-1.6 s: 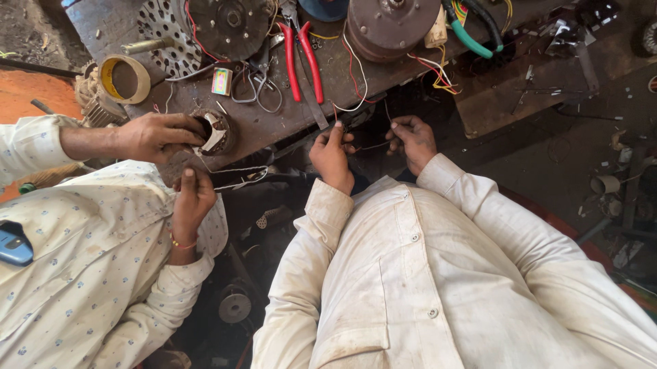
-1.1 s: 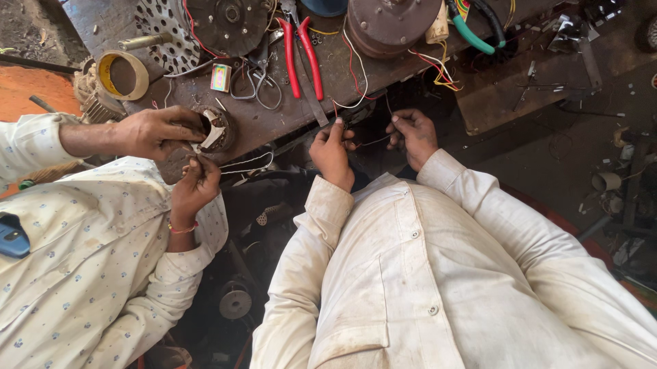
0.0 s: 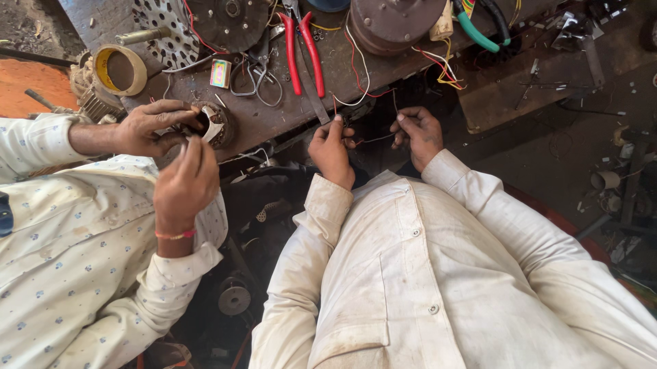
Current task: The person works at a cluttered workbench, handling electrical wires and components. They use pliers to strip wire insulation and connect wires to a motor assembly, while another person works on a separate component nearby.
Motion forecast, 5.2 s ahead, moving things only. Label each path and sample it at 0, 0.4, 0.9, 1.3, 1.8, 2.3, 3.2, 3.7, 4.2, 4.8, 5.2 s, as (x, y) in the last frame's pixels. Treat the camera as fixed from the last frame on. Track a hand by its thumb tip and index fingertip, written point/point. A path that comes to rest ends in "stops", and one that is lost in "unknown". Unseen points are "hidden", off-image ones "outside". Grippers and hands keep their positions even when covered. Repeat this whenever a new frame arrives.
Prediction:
short red and black wires: (365, 141) (366, 142) (367, 141) (369, 143) (367, 142) (368, 142) (375, 160) (398, 148) (390, 175) (413, 150) (414, 133)
left hand: (337, 118)/(341, 123) (338, 118)/(341, 123) (338, 117)/(342, 123) (339, 116)/(342, 123) (340, 118)/(344, 124) (340, 116)/(344, 123) (350, 144)/(352, 149) (398, 155)/(403, 153) (387, 176)/(393, 173) (415, 154)/(419, 153) (411, 134)/(418, 143)
right hand: (400, 117)/(400, 114) (401, 119)/(402, 117) (402, 119)/(402, 116) (404, 124)/(405, 121) (399, 114)/(399, 112) (398, 115)/(399, 113) (410, 145)/(410, 139) (414, 158)/(410, 149) (432, 109)/(442, 93) (495, 146)/(500, 147) (653, 235)/(654, 232)

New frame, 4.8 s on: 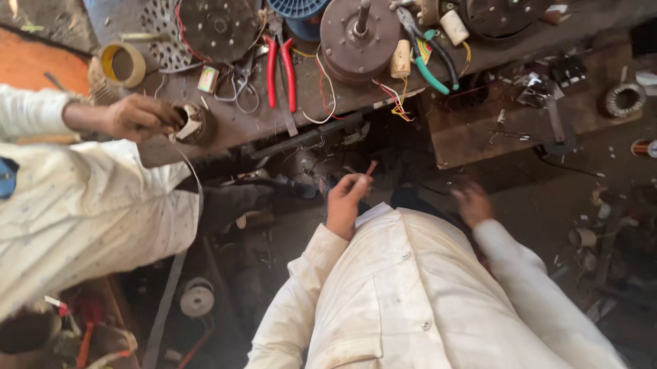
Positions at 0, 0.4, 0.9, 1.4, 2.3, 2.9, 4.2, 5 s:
short red and black wires: (363, 176) (370, 162) (351, 168) (353, 184) (318, 181) (316, 181) (324, 176) (365, 164)
white capacitor with yellow leads: (454, 28) (454, 28) (454, 28) (507, 136) (394, 152) (393, 150) (400, 143) (387, 180)
left hand: (364, 180)/(369, 180) (367, 162)/(373, 172) (346, 170)/(355, 174) (349, 187)/(357, 191) (313, 182)/(321, 188) (312, 183)/(320, 188) (322, 181)/(331, 183) (380, 171)/(384, 168)
right hand: (453, 188)/(459, 190) (584, 297)/(586, 294) (503, 91)/(482, 72) (526, 117)/(528, 107) (401, 136)/(402, 132) (403, 132)/(402, 133) (406, 129)/(406, 125) (390, 175)/(393, 169)

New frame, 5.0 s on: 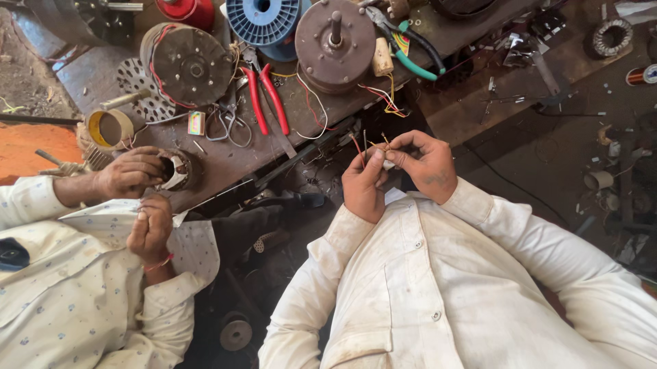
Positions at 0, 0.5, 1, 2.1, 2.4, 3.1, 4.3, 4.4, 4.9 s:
short red and black wires: (360, 151) (358, 152) (361, 153) (315, 171) (317, 170) (313, 171) (363, 151) stops
white capacitor with yellow leads: (387, 160) (388, 167) (386, 167) (382, 125) (381, 121) (383, 121) (393, 168) (393, 166) (382, 162)
left hand: (377, 153)/(381, 150) (376, 155)/(378, 155) (379, 157)/(377, 152) (311, 178)/(317, 179) (313, 175)/(318, 178) (332, 171)/(326, 171) (386, 154)/(386, 157) (386, 153)/(385, 157) (380, 151)/(379, 151)
right hand: (388, 154)/(390, 147) (389, 156)/(386, 150) (387, 167)/(386, 160) (390, 111)/(392, 108) (392, 108)/(394, 105) (390, 104)/(391, 105) (397, 149)/(397, 145) (397, 149)/(398, 145) (392, 155)/(394, 150)

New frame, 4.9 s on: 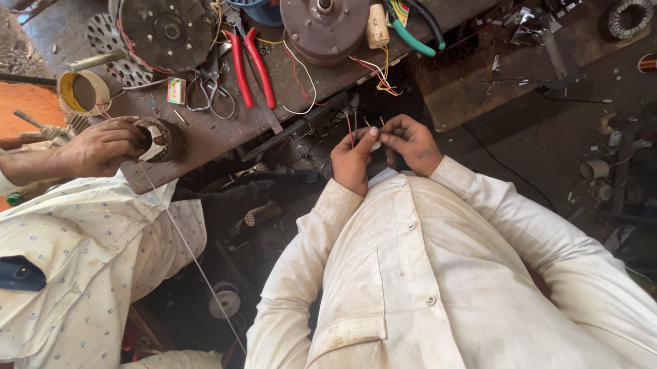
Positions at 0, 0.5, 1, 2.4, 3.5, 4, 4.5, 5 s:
short red and black wires: (352, 128) (330, 138) (313, 149) (320, 146) (328, 139) (348, 127) (349, 127) (335, 138)
white capacitor with yellow leads: (374, 144) (382, 122) (371, 107) (382, 102) (381, 124) (374, 143) (375, 141) (484, 14)
left hand: (372, 132)/(371, 132) (345, 134)/(342, 143) (327, 148)/(324, 154) (337, 145)/(334, 150) (352, 140)/(353, 137) (367, 129)/(369, 131) (370, 130)/(370, 131) (343, 133)/(356, 135)
right hand: (384, 137)/(386, 132) (390, 106)/(395, 103) (382, 92)/(386, 88) (384, 84)/(386, 80) (386, 112)/(388, 108) (379, 134)/(381, 130) (380, 140)/(382, 131) (475, 47)/(490, 42)

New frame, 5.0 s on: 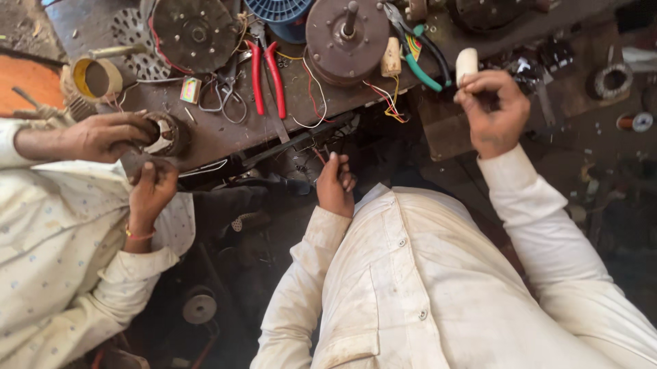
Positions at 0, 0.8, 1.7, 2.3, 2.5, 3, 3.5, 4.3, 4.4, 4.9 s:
short red and black wires: (324, 160) (352, 113) (347, 80) (338, 95) (333, 141) (298, 184) (292, 192) (289, 33) (289, 5) outside
white capacitor with yellow leads: (467, 66) (435, 25) stops
stained beige capacitor with yellow leads: (391, 57) (391, 57) (383, 96) (390, 134) (414, 111) outside outside outside outside outside
left hand: (333, 156)/(345, 159) (365, 113)/(368, 110) (362, 79)/(364, 83) (355, 100)/(352, 99) (349, 142)/(341, 134) (307, 183)/(309, 182) (297, 183)/(322, 172) (284, 44)/(292, 18) (286, 8)/outside outside
right hand: (457, 93)/(470, 91) (387, 126)/(378, 99) (400, 119)/(399, 119) (405, 136)/(401, 136) (428, 99)/(421, 100) outside outside outside outside outside/(338, 5)

